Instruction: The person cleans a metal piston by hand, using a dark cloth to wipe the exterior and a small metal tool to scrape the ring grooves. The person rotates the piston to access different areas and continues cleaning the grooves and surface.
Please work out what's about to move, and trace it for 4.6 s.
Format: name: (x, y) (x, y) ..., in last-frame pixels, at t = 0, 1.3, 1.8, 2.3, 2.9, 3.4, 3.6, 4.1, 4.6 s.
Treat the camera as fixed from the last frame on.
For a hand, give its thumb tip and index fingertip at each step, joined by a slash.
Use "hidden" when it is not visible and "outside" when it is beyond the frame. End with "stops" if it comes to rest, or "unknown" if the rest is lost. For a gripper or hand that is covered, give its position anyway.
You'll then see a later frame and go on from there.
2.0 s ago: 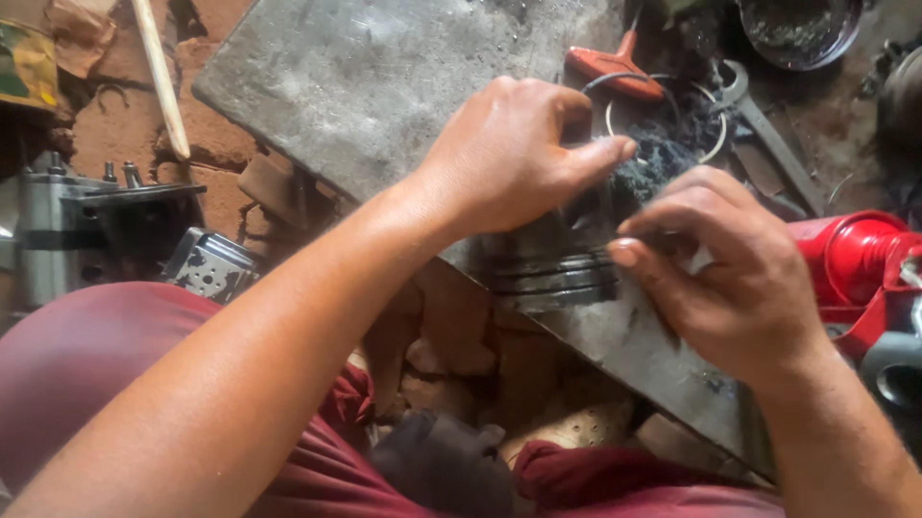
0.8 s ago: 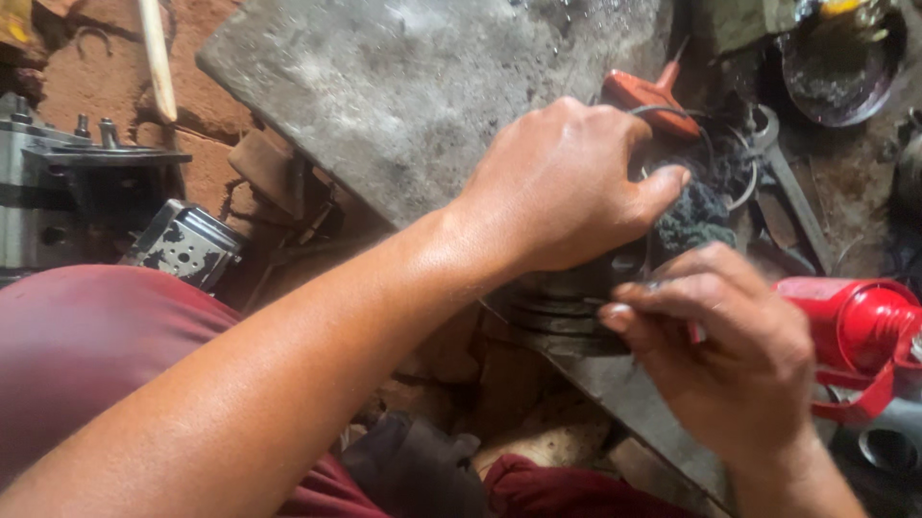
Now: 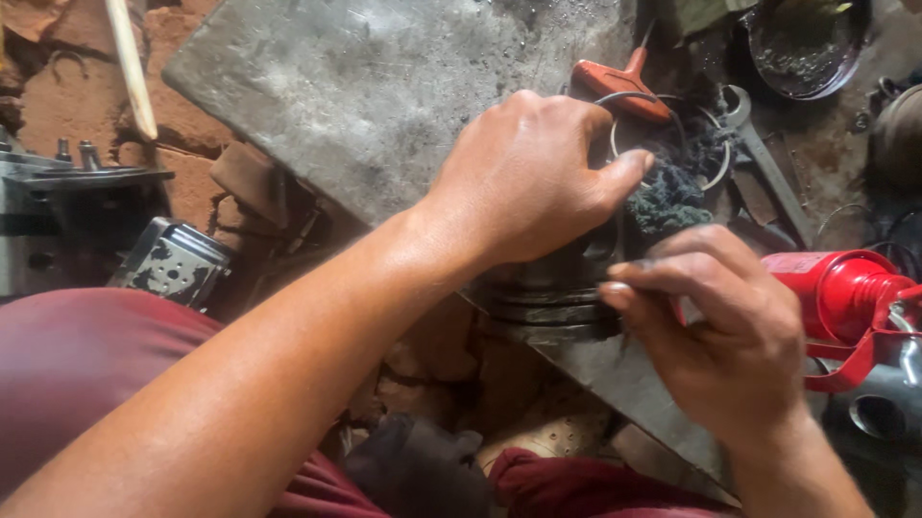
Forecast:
thin curved metal scraper: (594, 286) (640, 271) (633, 290) (615, 285) (605, 286) (641, 268) (649, 267) (584, 288) (636, 302)
left hand: (641, 161)/(592, 156) (638, 152)/(602, 134) (632, 151)/(625, 110) (623, 153)/(607, 132) (622, 152)/(608, 131) (622, 149)/(610, 127) (621, 145)/(608, 126) (620, 152)/(618, 119) (619, 152)/(617, 116)
right hand: (606, 298)/(623, 279) (689, 318)/(696, 279) (673, 319)/(676, 280) (654, 301)/(655, 271) (660, 300)/(653, 277) (684, 284)/(683, 262) (675, 282)/(681, 271) (650, 289)/(652, 277) (670, 311)/(682, 286)

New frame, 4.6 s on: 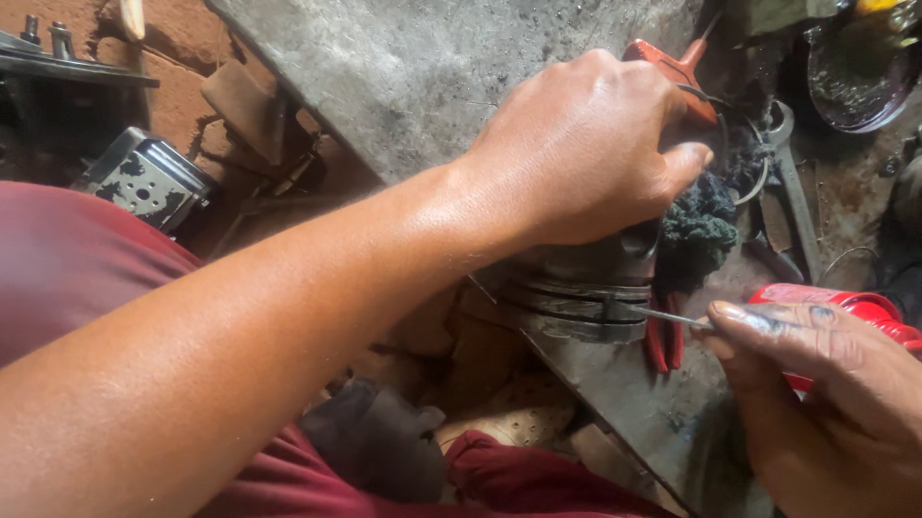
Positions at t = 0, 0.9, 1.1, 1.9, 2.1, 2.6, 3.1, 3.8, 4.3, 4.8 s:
grooved metal piston: (585, 268) (597, 272) (599, 273) (598, 271) (605, 275) (597, 270) (596, 266) (600, 271) (596, 270) (590, 268)
thin curved metal scraper: (677, 318) (653, 313) (629, 300) (696, 315) (698, 310) (694, 319) (682, 316) (686, 330) (625, 348) (665, 315)
left hand: (698, 154)/(699, 115) (706, 150)/(692, 122) (701, 148)/(682, 130) (706, 152)/(684, 132) (711, 156)/(694, 130) (709, 151)/(698, 122) (707, 149)/(691, 126) stops
right hand: (712, 333)/(736, 309) (688, 322)/(695, 291) (675, 327)/(666, 290) (732, 338)/(742, 312) (724, 340)/(736, 327) (733, 335)/(742, 322) (717, 318)/(731, 304) (703, 338)/(731, 318) (640, 389)/(672, 374) (680, 333)/(708, 312)

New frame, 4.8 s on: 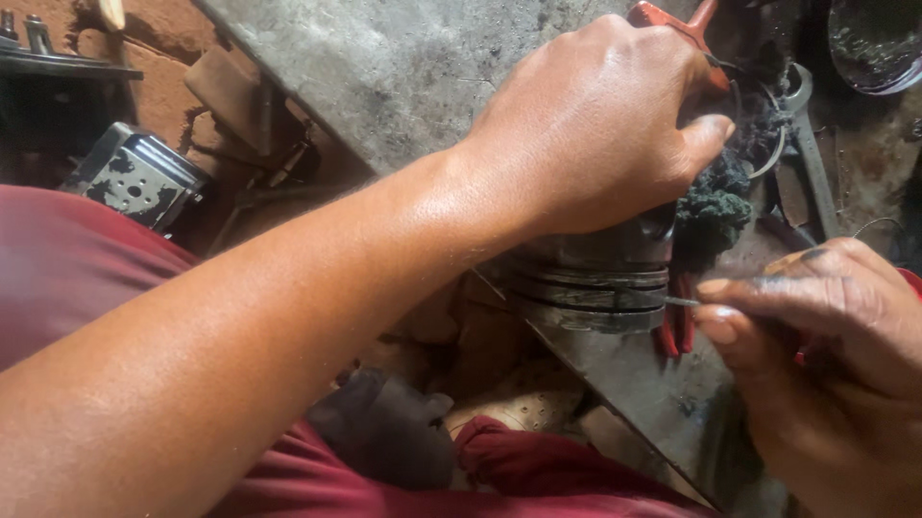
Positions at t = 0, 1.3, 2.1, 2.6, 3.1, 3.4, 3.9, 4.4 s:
thin curved metal scraper: (677, 301) (685, 297) (663, 299) (654, 298) (643, 294) (647, 298) (654, 295) (636, 287)
left hand: (716, 125)/(697, 95) (724, 129)/(720, 83) (728, 127)/(724, 80) (727, 124)/(718, 85) (728, 126)/(717, 84) (730, 126)/(716, 86) (732, 130)/(727, 81) (725, 136)/(733, 86)
right hand: (693, 320)/(723, 297) (707, 324)/(732, 293) (688, 338)/(701, 291) (668, 337)/(682, 301) (664, 326)/(676, 295) (668, 330)/(679, 298) (677, 315)/(691, 285) (674, 317)/(681, 289)

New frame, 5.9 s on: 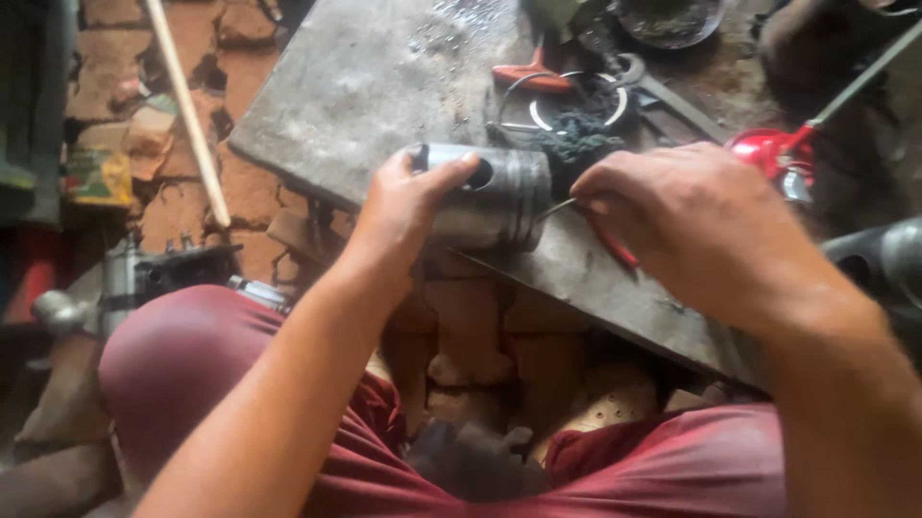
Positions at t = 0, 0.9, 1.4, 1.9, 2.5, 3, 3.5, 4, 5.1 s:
grooved metal piston: (487, 199) (499, 176) (504, 176) (509, 181) stops
thin curved metal scraper: (562, 206) (573, 227) (550, 204) (552, 211) (543, 216) (547, 221) (551, 219) (551, 225) (549, 230)
left hand: (470, 155)/(465, 156) (491, 129)/(496, 138) (501, 144)/(507, 145) (506, 157)/(510, 150) (499, 156)/(505, 152) (494, 161)/(505, 156) (503, 160)/(506, 167) (502, 157)/(502, 166) (496, 157)/(496, 166)
right hand: (597, 206)/(587, 176) (560, 239)/(590, 204) (537, 236)/(556, 219) (545, 227)/(555, 227) (543, 238)/(511, 266) (547, 243)/(507, 272) (550, 235)/(510, 281) (551, 245)/(510, 271) (549, 256)/(504, 274)

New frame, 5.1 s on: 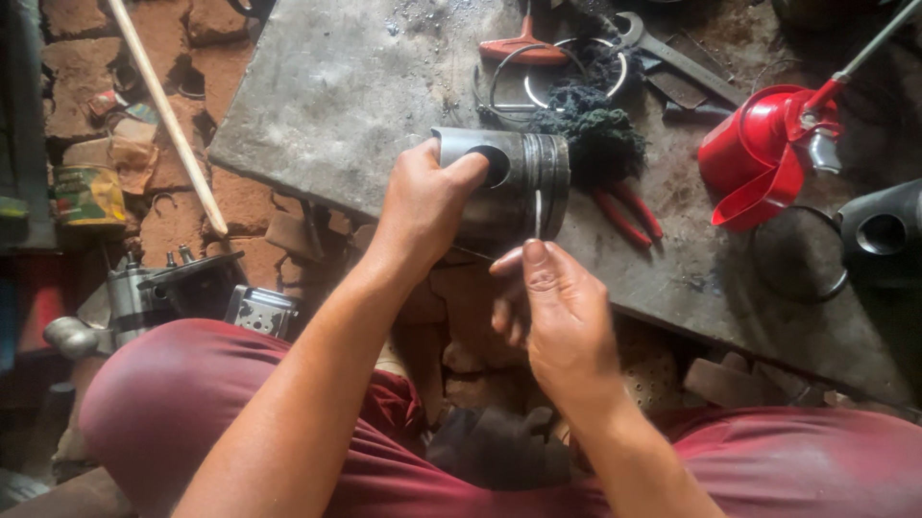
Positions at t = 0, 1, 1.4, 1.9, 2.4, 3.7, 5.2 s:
grooved metal piston: (498, 184) (492, 187) (464, 188) (463, 188) (461, 183) (464, 184) (470, 177)
thin curved metal scraper: (537, 223) (534, 219) (524, 219) (507, 223) (508, 213) (524, 186) (528, 193)
left hand: (478, 159)/(483, 168) (474, 152)/(484, 163) (442, 159)/(456, 163) (444, 156)/(455, 159) (448, 160)/(459, 155) (445, 158)/(457, 155) (449, 149)/(459, 157)
right hand: (539, 249)/(499, 274) (536, 249)/(510, 267) (524, 247)/(505, 265) (500, 250)/(485, 272) (502, 240)/(485, 278) (526, 211)/(498, 247) (524, 222)/(506, 260)

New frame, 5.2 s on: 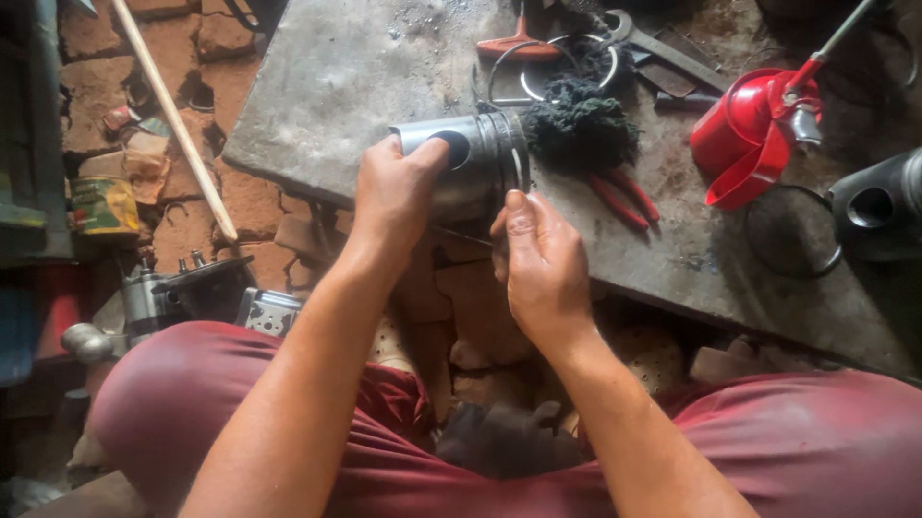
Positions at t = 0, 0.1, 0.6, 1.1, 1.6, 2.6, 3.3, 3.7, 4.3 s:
thin curved metal scraper: (519, 176) (521, 188) (513, 198) (519, 185) (515, 186) (514, 163) (521, 153) (528, 141) (515, 205)
left hand: (444, 141)/(453, 149) (439, 138)/(450, 150) (441, 141)/(448, 148) (443, 146)/(447, 153) (443, 144)/(449, 150) (437, 157)/(444, 155) (447, 163)/(451, 154) (454, 171)/(453, 162) (452, 149)/(458, 166)
right hand: (516, 202)/(501, 242) (517, 219)/(505, 254) (521, 220)/(502, 260) (520, 208)/(503, 245) (514, 206)/(490, 246) (516, 196)/(495, 237) (521, 178)/(501, 224) (539, 152)/(509, 196) (509, 229)/(489, 263)

